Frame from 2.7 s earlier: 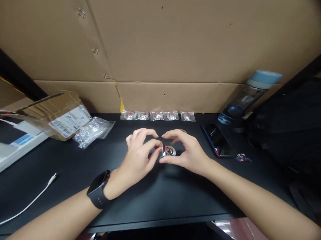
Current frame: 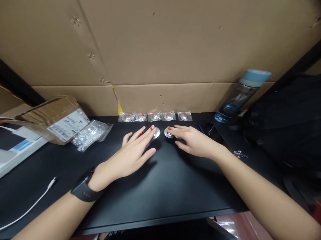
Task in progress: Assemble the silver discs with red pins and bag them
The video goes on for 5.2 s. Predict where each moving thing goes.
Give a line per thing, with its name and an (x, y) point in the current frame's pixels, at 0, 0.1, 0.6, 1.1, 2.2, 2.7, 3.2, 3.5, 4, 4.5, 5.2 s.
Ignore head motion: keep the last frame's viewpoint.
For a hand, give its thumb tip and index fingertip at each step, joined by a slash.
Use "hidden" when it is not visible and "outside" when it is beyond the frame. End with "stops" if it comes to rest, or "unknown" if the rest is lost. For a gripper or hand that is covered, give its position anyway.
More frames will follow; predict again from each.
silver disc: (156, 133) (157, 131) (153, 129) (157, 131) (160, 143) (160, 143) (160, 143) (162, 142) (176, 125) (174, 145) (175, 152)
silver disc with red pin: (169, 133) (168, 128) (160, 126) (159, 131) (161, 143) (161, 143) (161, 143) (162, 143) (177, 125) (175, 145) (176, 152)
small clear plastic bag: hidden hidden hidden hidden hidden hidden (81, 123) (122, 119) (172, 151) (161, 146) (159, 146)
red pin: (152, 128) (152, 127) (149, 125) (152, 128) (156, 143) (156, 143) (156, 142) (157, 141) (172, 124) (171, 134) (170, 149)
left hand: (154, 150)/(157, 130) (154, 147)/(157, 128) (146, 133)/(153, 124) (151, 140)/(156, 128) (143, 140)/(147, 137) (96, 140)/(92, 131) (84, 124)/(79, 125) (123, 130)/(121, 131) (159, 170)/(168, 163) (162, 176)/(170, 162) (161, 176)/(172, 163)
right hand: (178, 142)/(165, 132) (177, 140)/(165, 127) (170, 144)/(162, 124) (167, 143)/(159, 128) (163, 149)/(159, 139) (163, 149)/(159, 138) (163, 149)/(158, 138) (164, 148)/(160, 138) (177, 131)/(177, 120) (177, 151)/(169, 143) (175, 156)/(174, 154)

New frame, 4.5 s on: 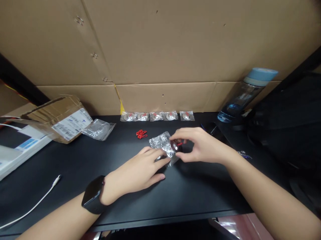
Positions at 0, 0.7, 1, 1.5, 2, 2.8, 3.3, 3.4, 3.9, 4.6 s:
silver disc: (176, 145) (177, 152) (173, 152) (169, 151) (166, 148) (160, 142) stops
silver disc with red pin: (177, 145) (178, 152) (174, 152) (170, 151) (166, 148) (160, 142) stops
red pin: (173, 134) (172, 149) (170, 148) (166, 148) hidden hidden hidden hidden hidden hidden
left hand: (164, 176)/(173, 162) (163, 177)/(174, 164) (164, 177)/(174, 164) (163, 177)/(174, 164) (161, 176)/(173, 164) (156, 166)/(162, 165) (155, 153)/(157, 147) (155, 151)/(154, 148) (151, 147)/(150, 139) (155, 152)/(154, 137)
right hand: (179, 151)/(171, 143) (177, 156)/(176, 154) (176, 157)/(172, 153) (173, 154)/(173, 150) (170, 148)/(172, 145) (168, 148)/(166, 144) (169, 151)/(166, 152) (169, 148)/(167, 151) (173, 144)/(173, 148) (171, 141)/(173, 145)

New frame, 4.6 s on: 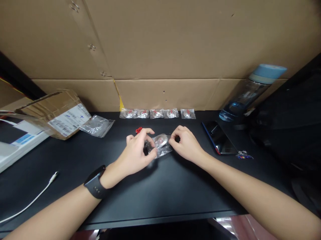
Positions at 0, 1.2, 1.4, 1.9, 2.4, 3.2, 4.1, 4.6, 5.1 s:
silver disc: (161, 141) (159, 142) (159, 143) (162, 142) (167, 131) (181, 114) stops
silver disc with red pin: (161, 141) (159, 142) (159, 143) (162, 142) (167, 131) (181, 114) stops
small clear plastic bag: (160, 143) (159, 144) (159, 145) (160, 143) (165, 131) (181, 114) stops
small clear plastic bag: (162, 152) (162, 152) (162, 152) (162, 152) (157, 154) (160, 152) (173, 169) stops
silver disc: (182, 131) (182, 131) (182, 131) (182, 131) (182, 131) (182, 131) (180, 131) (172, 135) (161, 142)
red pin: hidden hidden hidden hidden hidden hidden hidden (149, 138) (158, 141)
left hand: (155, 150)/(154, 135) (153, 143)/(155, 141) (157, 149)/(157, 142) (152, 139)/(156, 139) (156, 142)/(159, 140) (154, 154)/(164, 156) (142, 136)/(143, 133) (149, 138)/(149, 139) (154, 141)/(156, 142)
right hand: (172, 139)/(173, 143) (171, 142)/(158, 137) (167, 142)/(157, 140) (165, 144)/(161, 136) (172, 133)/(171, 132) (186, 129)/(182, 125) (182, 135)/(177, 130) (177, 142)/(170, 134) (164, 152)/(161, 133)

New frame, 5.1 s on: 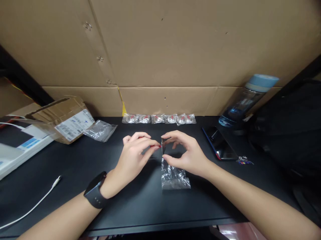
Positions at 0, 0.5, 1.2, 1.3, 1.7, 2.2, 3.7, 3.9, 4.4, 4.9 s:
silver disc: (162, 147) (161, 148) (160, 147) (161, 148) (162, 149) (172, 145) (173, 150) stops
red pin: (160, 146) (158, 147) (159, 147) (161, 148) (162, 149) (170, 145) stops
left hand: (156, 146)/(158, 147) (154, 145)/(156, 147) (155, 145)/(157, 147) (156, 146)/(157, 147) (157, 148)/(159, 150) (157, 151)/(163, 146) (143, 140)/(145, 133) (145, 138)/(146, 134) (146, 136)/(145, 135) (146, 135)/(145, 136)
right hand: (166, 157)/(163, 138) (162, 160)/(162, 142) (163, 153)/(162, 147) (165, 151)/(162, 150) (166, 150)/(162, 152) (177, 145)/(178, 148) (182, 141)/(176, 132) (182, 140)/(176, 135) (183, 140)/(177, 137) (183, 137)/(178, 134)

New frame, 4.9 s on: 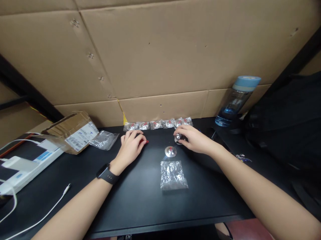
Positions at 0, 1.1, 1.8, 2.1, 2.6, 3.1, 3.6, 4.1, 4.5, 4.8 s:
silver disc: (178, 139) (159, 148) (158, 149) (156, 150) (158, 151) (163, 153) (158, 151) (156, 153) (155, 154) (157, 149)
red pin: (146, 142) (157, 150) (153, 151) (153, 151) (160, 151) (164, 150) (159, 148) (156, 149) (154, 150) (155, 146)
left hand: (145, 141)/(145, 142) (153, 147)/(154, 148) (152, 150)/(155, 149) (152, 150)/(154, 149) (152, 150)/(154, 149) (160, 163)/(169, 157) (153, 157)/(162, 151) (151, 155)/(159, 153) (151, 154)/(159, 154) (153, 152)/(159, 149)
right hand: (180, 140)/(175, 137) (162, 158)/(164, 149) (160, 160)/(165, 151) (159, 161)/(163, 151) (163, 153)/(164, 156) (167, 149)/(169, 154) (173, 148)/(165, 145) (176, 152)/(168, 154) (176, 150)/(172, 156) (173, 148)/(166, 149)

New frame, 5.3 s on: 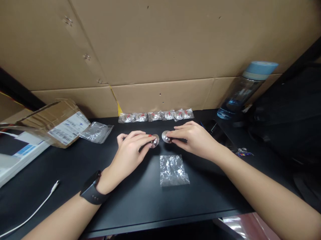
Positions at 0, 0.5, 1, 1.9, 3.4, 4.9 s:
small clear plastic bag: (173, 171) (173, 171) (173, 171) (173, 171) (177, 174) (161, 149)
silver disc: (167, 137) (161, 140) (160, 142) (160, 147) (171, 130) (175, 153)
silver disc: (154, 141) (158, 141) (160, 143) (159, 147) (169, 130) (175, 154)
red pin: (169, 137) (164, 141) (163, 141) (163, 145) (176, 131) (178, 151)
red pin: (151, 137) (153, 139) (155, 141) (156, 144) (166, 128) hidden
left hand: (151, 144)/(155, 139) (154, 145)/(156, 138) (157, 147)/(159, 141) (157, 148)/(158, 145) (162, 186)/(181, 191) (165, 178)/(174, 162)
right hand: (173, 141)/(165, 137) (168, 143)/(162, 140) (163, 148)/(161, 139) (161, 150)/(158, 141) (173, 136)/(166, 127) (177, 159)/(175, 155)

